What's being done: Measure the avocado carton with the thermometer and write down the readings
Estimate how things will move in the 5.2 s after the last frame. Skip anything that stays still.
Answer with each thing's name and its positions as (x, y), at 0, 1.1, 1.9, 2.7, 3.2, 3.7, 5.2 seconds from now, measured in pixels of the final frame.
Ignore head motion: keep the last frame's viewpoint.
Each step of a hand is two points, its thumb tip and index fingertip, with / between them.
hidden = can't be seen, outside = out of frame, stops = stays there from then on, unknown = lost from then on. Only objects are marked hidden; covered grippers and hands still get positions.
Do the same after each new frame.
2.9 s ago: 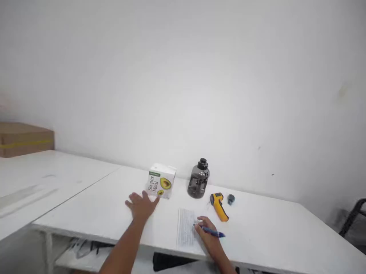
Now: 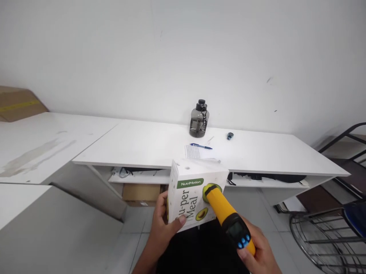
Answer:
white avocado carton: (196, 195) (197, 204) (198, 203) (163, 133) (169, 126) stops
yellow infrared thermometer: (228, 218) (231, 240) (228, 236) (233, 141) (224, 143) stops
blue pen: (201, 146) (201, 146) (201, 146) (201, 146) (201, 146) (201, 146) (210, 153)
left hand: (185, 212)/(173, 193) (186, 231)/(173, 204) (185, 226)/(174, 202) (166, 143)/(153, 141) (172, 140)/(161, 137) (175, 143)/(157, 136) (174, 142)/(160, 135)
right hand: (237, 244)/(229, 213) outside/(231, 230) (235, 266)/(226, 226) (230, 150)/(235, 143) (225, 149)/(228, 142) (223, 150)/(224, 143) (203, 150)/(205, 157)

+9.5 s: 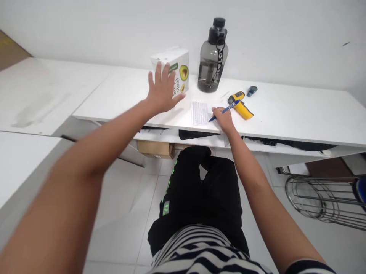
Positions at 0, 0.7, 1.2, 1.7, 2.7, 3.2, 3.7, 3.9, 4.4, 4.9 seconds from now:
white avocado carton: (173, 72) (173, 72) (173, 72) (173, 72) (173, 72) (173, 72) (173, 72) (173, 72) (173, 72) (166, 75)
yellow infrared thermometer: (241, 106) (241, 106) (241, 106) (241, 106) (241, 106) (241, 106) (239, 101) (234, 99) (191, 85) (193, 84)
blue pen: (224, 110) (220, 111) (220, 111) (223, 111) (224, 113) (201, 112) stops
left hand: (180, 96)/(170, 73) (172, 101)/(159, 95) (172, 101)/(160, 95) (172, 101)/(159, 95) (172, 101)/(160, 95) (171, 102)/(150, 89) (170, 102)/(151, 90) (170, 102)/(150, 89) (171, 102)/(152, 88) (170, 87)/(162, 90)
right hand: (212, 107)/(214, 116) (211, 110)/(215, 117) (212, 109)/(215, 117) (214, 103)/(214, 113) (212, 104)/(210, 108) (211, 112)/(211, 102) (235, 107)/(246, 103) (230, 106)/(236, 105) (189, 96)/(190, 93) (189, 94)/(191, 95)

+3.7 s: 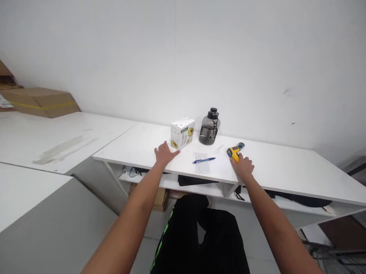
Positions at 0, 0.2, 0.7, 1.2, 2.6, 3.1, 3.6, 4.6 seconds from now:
white avocado carton: (182, 133) (182, 133) (182, 133) (181, 134) (194, 145) (204, 208) (198, 212) (184, 224)
yellow infrared thermometer: (234, 154) (230, 153) (198, 142) (199, 141) (211, 157) (229, 257) outside outside
left hand: (179, 151)/(165, 141) (179, 151)/(165, 141) (179, 151)/(166, 140) (181, 141)/(174, 142) (184, 156)/(179, 147) (181, 239)/(177, 205) unknown
right hand: (232, 158)/(240, 155) (227, 157)/(232, 156) (195, 148)/(196, 146) (195, 147)/(196, 147) (210, 170)/(212, 159) outside/(225, 244) outside/(226, 258) outside/(220, 265)

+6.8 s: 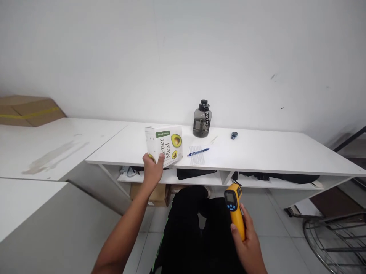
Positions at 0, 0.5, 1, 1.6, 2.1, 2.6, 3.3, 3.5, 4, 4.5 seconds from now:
white avocado carton: (164, 145) (176, 132) stops
yellow infrared thermometer: (235, 209) (237, 202) (232, 154) stops
blue pen: (198, 152) (198, 152) (198, 152) (198, 152) (182, 156) (202, 142) stops
white sheet of paper with writing: (202, 155) (202, 155) (202, 155) (202, 155) (187, 161) (192, 161) stops
left hand: (161, 153)/(151, 153) (180, 143)/(167, 140) (179, 143)/(165, 140) (182, 148)/(165, 139) (185, 150)/(165, 138) stops
right hand: (234, 223)/(240, 204) (237, 216)/(242, 199) (233, 163)/(234, 156) (203, 154)/(199, 147) (191, 157)/(188, 157) (196, 140)/(196, 146) (194, 144)/(195, 150) stops

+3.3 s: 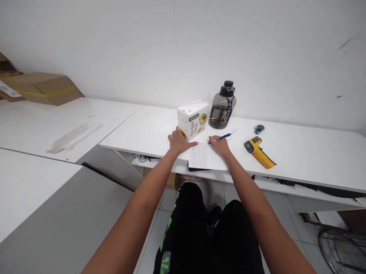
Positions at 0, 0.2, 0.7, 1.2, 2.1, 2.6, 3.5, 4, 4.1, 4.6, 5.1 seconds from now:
blue pen: (221, 138) (221, 136) (222, 136) (222, 136) (224, 136) (226, 139) (221, 140) (218, 140) (216, 142) (205, 142) (201, 139)
left hand: (198, 142)/(178, 125) (199, 142)/(178, 125) (198, 142)/(178, 125) (198, 142)/(178, 125) (197, 142)/(179, 126) (193, 139)/(181, 128) (185, 131)/(177, 124) (181, 126)/(172, 123) (183, 127)/(173, 123) (186, 131)/(176, 123) (187, 131)/(178, 123)
right hand: (210, 136)/(211, 143) (210, 137)/(210, 143) (211, 137)/(210, 143) (211, 136)/(210, 142) (212, 134)/(211, 142) (214, 131)/(212, 137) (214, 135)/(212, 131) (212, 136)/(211, 131) (212, 137)/(209, 132) (211, 139)/(208, 134) (212, 138)/(212, 127)

